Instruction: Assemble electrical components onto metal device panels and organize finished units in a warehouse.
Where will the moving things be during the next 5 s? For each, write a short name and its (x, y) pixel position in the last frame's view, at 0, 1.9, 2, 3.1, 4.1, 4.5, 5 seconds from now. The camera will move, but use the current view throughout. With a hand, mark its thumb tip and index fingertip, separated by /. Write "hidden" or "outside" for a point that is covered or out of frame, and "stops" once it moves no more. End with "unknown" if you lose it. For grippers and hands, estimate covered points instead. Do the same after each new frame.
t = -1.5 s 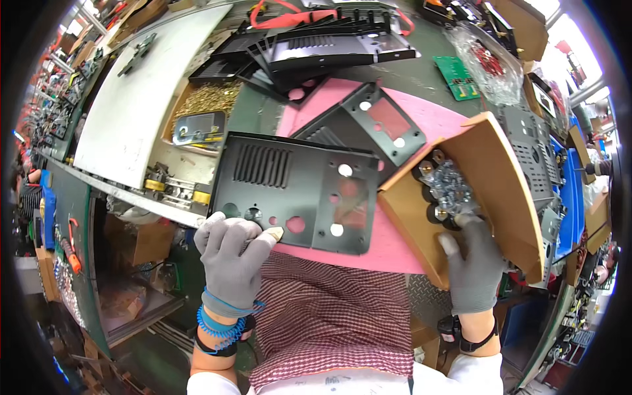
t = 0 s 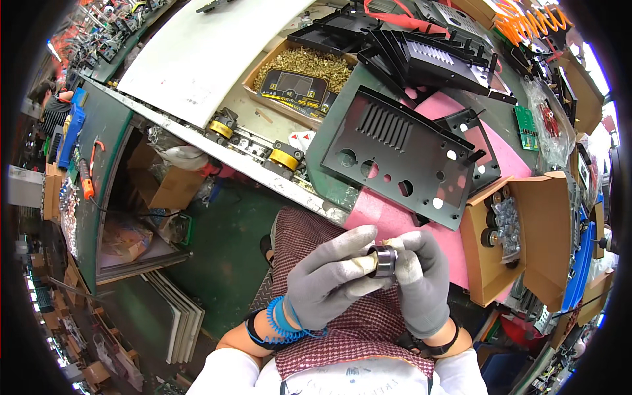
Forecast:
black vented metal panel: (405, 158) (385, 208) (380, 218) (366, 209) (375, 193) stops
black socket cap with nut: (387, 261) (413, 213) (403, 228) (390, 236) (384, 239) stops
left hand: (377, 280)/(370, 259) (354, 255)/(373, 250) (360, 267)/(379, 254) (358, 283)/(362, 245) (357, 264)/(359, 223) (363, 254)/(359, 217) (364, 231)/(363, 223)
right hand: (397, 258)/(394, 243) (414, 227)/(421, 216) (400, 244)/(409, 230) (391, 257)/(397, 240) (390, 262)/(390, 240) (386, 259)/(389, 240) (379, 256)/(402, 236)

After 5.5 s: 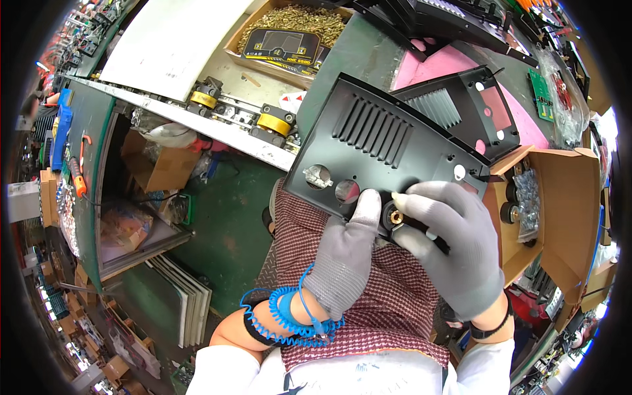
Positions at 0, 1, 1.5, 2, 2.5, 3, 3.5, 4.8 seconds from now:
left hand: (372, 233)/(370, 193) (367, 237)/(367, 192) (369, 240)/(369, 195) (369, 239)/(369, 194) (371, 239)/(370, 193) (369, 235)/(369, 191) (371, 232)/(366, 198) (372, 236)/(378, 209)
right hand: (409, 236)/(415, 214) (410, 231)/(405, 211) (412, 244)/(410, 219) (406, 246)/(411, 223) (412, 237)/(413, 212) (407, 242)/(403, 219) (406, 246)/(406, 222) (403, 234)/(396, 213)

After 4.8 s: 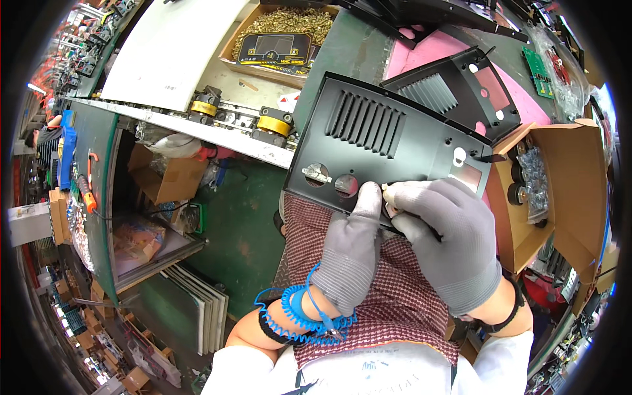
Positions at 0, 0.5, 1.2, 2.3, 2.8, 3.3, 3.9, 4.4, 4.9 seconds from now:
black vented metal panel: (387, 158) (283, 91) (176, 52) (160, 59) stops
black vented metal panel: (458, 93) (458, 93) (458, 93) (416, 118) (381, 143) stops
black socket cap with nut: (391, 207) (294, 150) hidden hidden hidden hidden hidden hidden hidden
brass-core socket connector: hidden hidden hidden hidden (530, 245) (409, 256) (376, 237) (371, 242) (367, 246)
black socket cap with nut: hidden hidden hidden hidden (530, 245) (419, 253) (384, 238) (379, 242) (374, 245)
left hand: (379, 227)/(383, 201) (286, 169)/(273, 146) (166, 70)/(183, 63) (365, 198)/(349, 181) (364, 232)/(324, 191) (407, 279)/(402, 257) (352, 254)/(367, 238) (359, 253)/(375, 243) (350, 231)/(382, 243)
right hand: (409, 222)/(398, 201) (532, 211)/(538, 190) (520, 237)/(526, 213) (524, 218)/(526, 191) (535, 260)/(527, 207) (427, 265)/(421, 226) (400, 275)/(389, 259) (402, 285)/(392, 265) (376, 268)/(381, 241)

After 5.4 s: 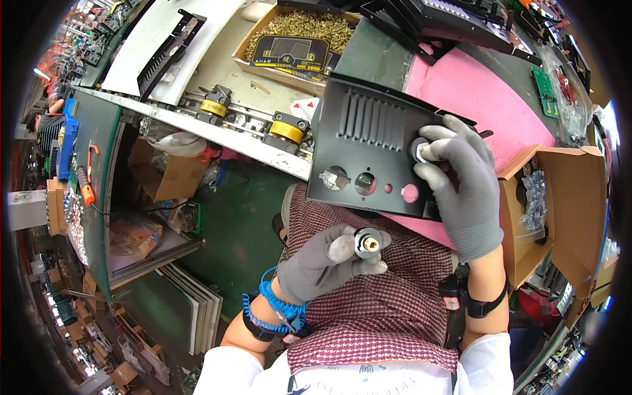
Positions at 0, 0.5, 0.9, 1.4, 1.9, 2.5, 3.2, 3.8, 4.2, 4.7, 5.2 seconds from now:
black vented metal panel: (389, 153) (381, 205) (379, 203) (382, 178) (386, 173) (388, 174) (395, 179) (392, 173) (393, 178) (393, 179) (388, 168)
brass-core socket connector: (368, 243) (396, 246) (403, 250) hidden hidden hidden hidden (393, 226) (395, 226) stops
black socket cap with nut: (422, 150) (411, 209) (412, 218) (391, 225) (392, 221) (394, 223) (387, 221) (397, 226) stops
left hand: (342, 234)/(376, 242) (387, 262)/(392, 232) (362, 270)/(362, 241) (372, 240)/(373, 229) (373, 244)/(373, 219) (373, 244)/(370, 208) (365, 214)/(386, 222) (382, 233)/(377, 221) (379, 229)/(373, 228) (375, 238)/(378, 222) (380, 220)/(390, 215)
right hand: (433, 164)/(438, 155) (416, 228)/(427, 218) (418, 235)/(426, 221) (407, 259)/(404, 231) (405, 246)/(402, 223) (415, 247)/(407, 229) (397, 249)/(397, 229) (399, 254)/(424, 229) (416, 248)/(427, 233) (405, 237)/(413, 198) (407, 235)/(403, 217)

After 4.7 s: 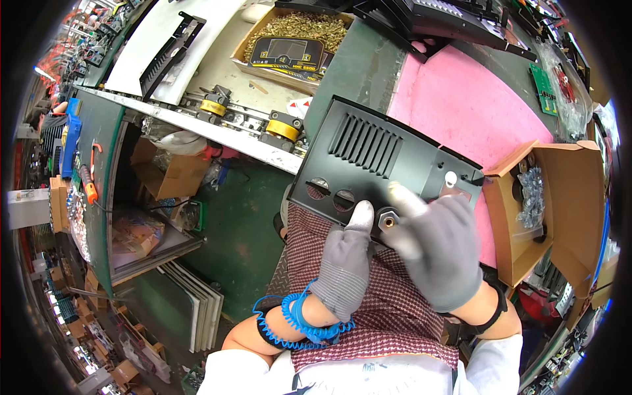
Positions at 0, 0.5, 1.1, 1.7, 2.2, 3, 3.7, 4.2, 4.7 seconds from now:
black vented metal panel: (385, 176) (381, 164) (159, 50) (169, 49) stops
black vented metal panel: hidden hidden (466, 18) (466, 18) (466, 18) (453, 24) (387, 182) (397, 175) (407, 176)
black vented metal panel: hidden hidden hidden hidden hidden hidden (399, 117) (420, 117) (415, 114)
open cardboard box: (543, 207) (543, 207) (543, 207) (550, 205) (545, 204) (548, 204) (547, 195) (545, 205) (545, 205)
clear bag of screws: (530, 199) (530, 199) (530, 199) (530, 199) (530, 199) (530, 199) (514, 198) (524, 211) (479, 187)
brass-core socket connector: (389, 222) (391, 221) (166, 62) hidden hidden hidden hidden hidden hidden
black socket cap with nut: (388, 220) (388, 223) (166, 62) hidden hidden hidden hidden hidden hidden
left hand: (370, 235)/(373, 219) (374, 217)/(385, 212) (153, 70)/(169, 62) (194, 28)/(214, 56) outside/(361, 3) (423, 42)/(438, 15) (335, 206)/(356, 180) (385, 253)/(371, 190) (420, 279)/(405, 217)
right hand: (396, 233)/(403, 194) (399, 231)/(395, 213) (464, 253)/(470, 226) (497, 233)/(497, 206) (491, 228)/(489, 204) (499, 232)/(503, 208) (540, 239)/(549, 213) (555, 230)/(559, 220) (564, 180)/(546, 175)

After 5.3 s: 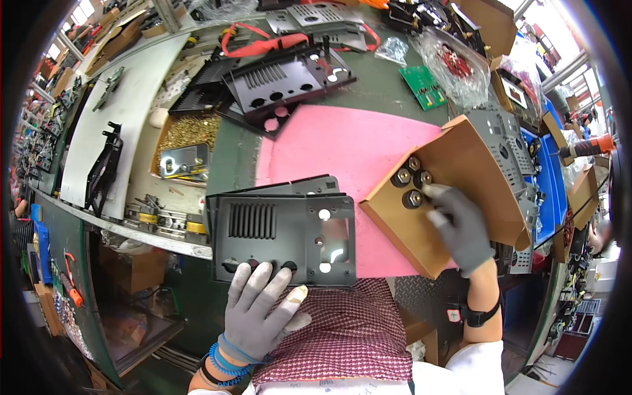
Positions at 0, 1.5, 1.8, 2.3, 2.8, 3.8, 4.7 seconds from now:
black vented metal panel: (284, 240) (284, 240) (284, 240) (284, 240) (284, 240) (276, 269) (269, 252)
brass-core socket connector: hidden (300, 321) (293, 316) (298, 323) (289, 312) (307, 295) hidden
black socket cap with nut: hidden (305, 319) (298, 314) (300, 324) (287, 314) (291, 255) (286, 285)
left hand: (314, 321)/(291, 295) (295, 326)/(303, 319) (288, 321)/(297, 315) (281, 323)/(295, 315) (272, 308)/(294, 307) (299, 308)/(298, 284) (264, 287)/(284, 272)
right hand: (433, 209)/(430, 186) (316, 335)/(300, 323) (311, 330)/(294, 320) (315, 323)/(298, 319) (297, 328)/(288, 313) (306, 263)/(302, 257) (301, 304)/(291, 286)

